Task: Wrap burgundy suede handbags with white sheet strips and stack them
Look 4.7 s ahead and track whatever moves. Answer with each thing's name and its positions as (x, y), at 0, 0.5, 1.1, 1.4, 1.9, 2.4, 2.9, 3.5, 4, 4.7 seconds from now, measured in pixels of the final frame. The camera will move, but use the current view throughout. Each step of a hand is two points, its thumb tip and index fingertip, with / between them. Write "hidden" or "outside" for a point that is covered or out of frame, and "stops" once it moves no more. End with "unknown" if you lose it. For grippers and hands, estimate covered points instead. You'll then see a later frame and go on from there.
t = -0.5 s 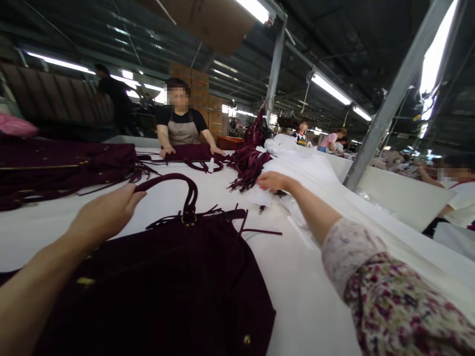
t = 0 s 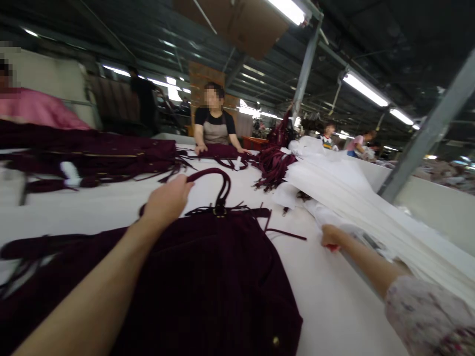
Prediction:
burgundy suede handbag: (189, 287) (171, 314) (168, 327) (172, 324) (152, 335) (152, 339) (152, 339) (152, 340) (161, 336) (196, 315)
small white handle wrap: hidden hidden (202, 208) (220, 216) (210, 204) (197, 189) (198, 192) (196, 188) (202, 178) (191, 203)
left hand: (192, 184)/(186, 185) (184, 197)/(182, 197) (179, 193)/(186, 207) (191, 196)/(199, 198) (187, 197)/(189, 199) (178, 190)/(179, 189) (170, 191)/(172, 191) (170, 195)/(176, 190) (175, 197)/(187, 188) (174, 229)/(174, 233)
right hand: (315, 225)/(318, 228) (312, 242)/(318, 238) (187, 208)/(191, 208) (194, 209)/(194, 209) (188, 209)/(188, 202) (175, 195)/(186, 199) (178, 194)/(188, 197) (171, 185)/(179, 187) (173, 149)/(180, 153) (193, 216)/(187, 220)

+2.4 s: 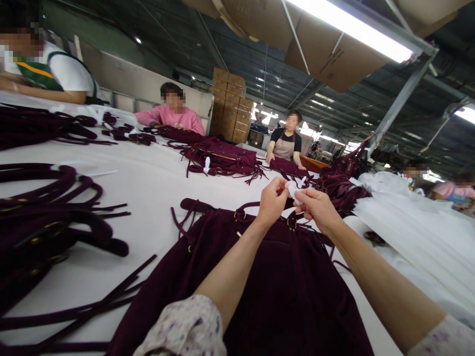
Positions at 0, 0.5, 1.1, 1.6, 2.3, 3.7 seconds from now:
burgundy suede handbag: (267, 287) (267, 288) (265, 288) (268, 289) (267, 293) (278, 308)
long white sheet strip: hidden hidden hidden hidden (264, 207) (286, 220)
small white handle wrap: (292, 192) (292, 194) (291, 191) (296, 184) (274, 199) (274, 199)
left hand: (290, 189)/(290, 189) (285, 189)/(287, 189) (284, 191)/(288, 189) (284, 194)/(292, 189) (262, 216)/(259, 220) unknown
right hand: (294, 193)/(295, 197) (292, 192)/(295, 196) (288, 185)/(289, 187) (297, 160)/(299, 164) (277, 211)/(270, 213) (295, 239)/(297, 228)

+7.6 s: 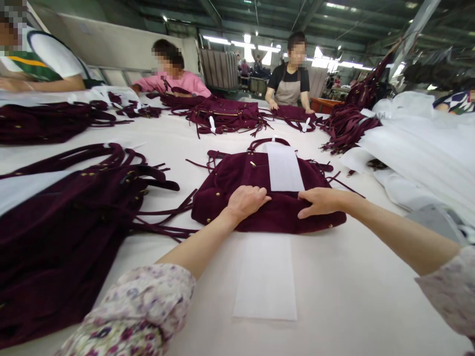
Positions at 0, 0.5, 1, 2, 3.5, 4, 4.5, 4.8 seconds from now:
left hand: (270, 199)/(260, 198) (274, 196)/(268, 196) (289, 203)/(286, 202) (281, 216)/(281, 218) (295, 229)/(302, 218) (294, 229)/(301, 217) stops
right hand: (297, 215)/(300, 204) (297, 211)/(305, 202) (314, 204)/(307, 200) (329, 223)/(312, 217) (335, 202)/(343, 210) (342, 205)/(342, 214) (336, 216)/(344, 210) (335, 216)/(341, 211)

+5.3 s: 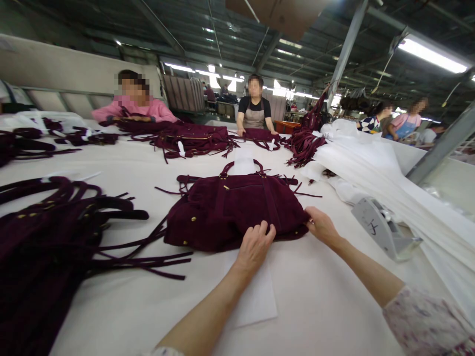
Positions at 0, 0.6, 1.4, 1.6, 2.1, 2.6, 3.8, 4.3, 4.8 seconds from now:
left hand: (266, 238)/(273, 227) (268, 238)/(273, 232) (269, 238)/(274, 233) (268, 238)/(274, 233) (267, 237)/(273, 231) (273, 240)/(279, 225) (289, 233)/(292, 232) (289, 236)/(304, 229) (292, 243)/(304, 240)
right hand: (304, 223)/(305, 219) (307, 224)/(304, 223) (302, 223)/(307, 224) (303, 223)/(309, 224) (305, 220)/(310, 223) (302, 232)/(306, 220) (303, 232)/(308, 234) (308, 218)/(305, 222) (303, 222)/(305, 217)

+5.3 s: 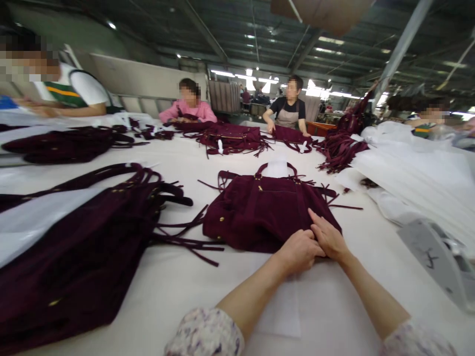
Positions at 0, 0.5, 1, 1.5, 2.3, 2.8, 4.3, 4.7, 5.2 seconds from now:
burgundy suede handbag: (271, 214) (280, 222) (281, 222) (283, 224) (280, 219) (282, 218) (277, 225) (282, 227) (283, 227)
left hand: (315, 256)/(323, 256) (235, 243)/(235, 218) (221, 231)/(221, 223) (214, 224)/(217, 220) (250, 230)/(252, 229) (238, 247)/(252, 238) (221, 232)/(218, 216) (218, 234)/(213, 225) (219, 232)/(225, 230)
right hand: (312, 227)/(307, 210) (311, 232)/(309, 215) (308, 236)/(306, 219) (310, 237)/(305, 222) (307, 235)/(304, 221) (304, 239)/(304, 216) (271, 244)/(260, 230) (262, 256)/(253, 231) (269, 247)/(247, 243)

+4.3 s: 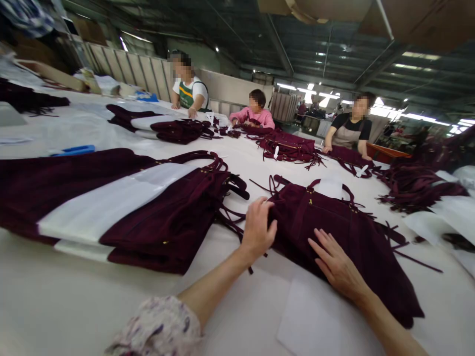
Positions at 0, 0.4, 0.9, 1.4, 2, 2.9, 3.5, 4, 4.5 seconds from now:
burgundy suede handbag: (334, 242) (336, 246) (338, 247) (339, 247) (341, 249) (337, 246) (333, 240) (329, 233) (330, 233)
left hand: (277, 226)/(279, 211) (269, 226)/(266, 217) (275, 225)/(280, 226) (266, 222)/(276, 219) (276, 210)/(274, 209) (273, 215)/(282, 209) (293, 228)/(297, 218) (322, 218)/(328, 207) (314, 259)/(320, 254)
right hand: (319, 258)/(311, 239) (306, 265)/(304, 237) (314, 261)/(294, 246) (316, 263)/(294, 249) (316, 264)/(294, 249) (315, 265)/(292, 253) (303, 276)/(291, 253) stops

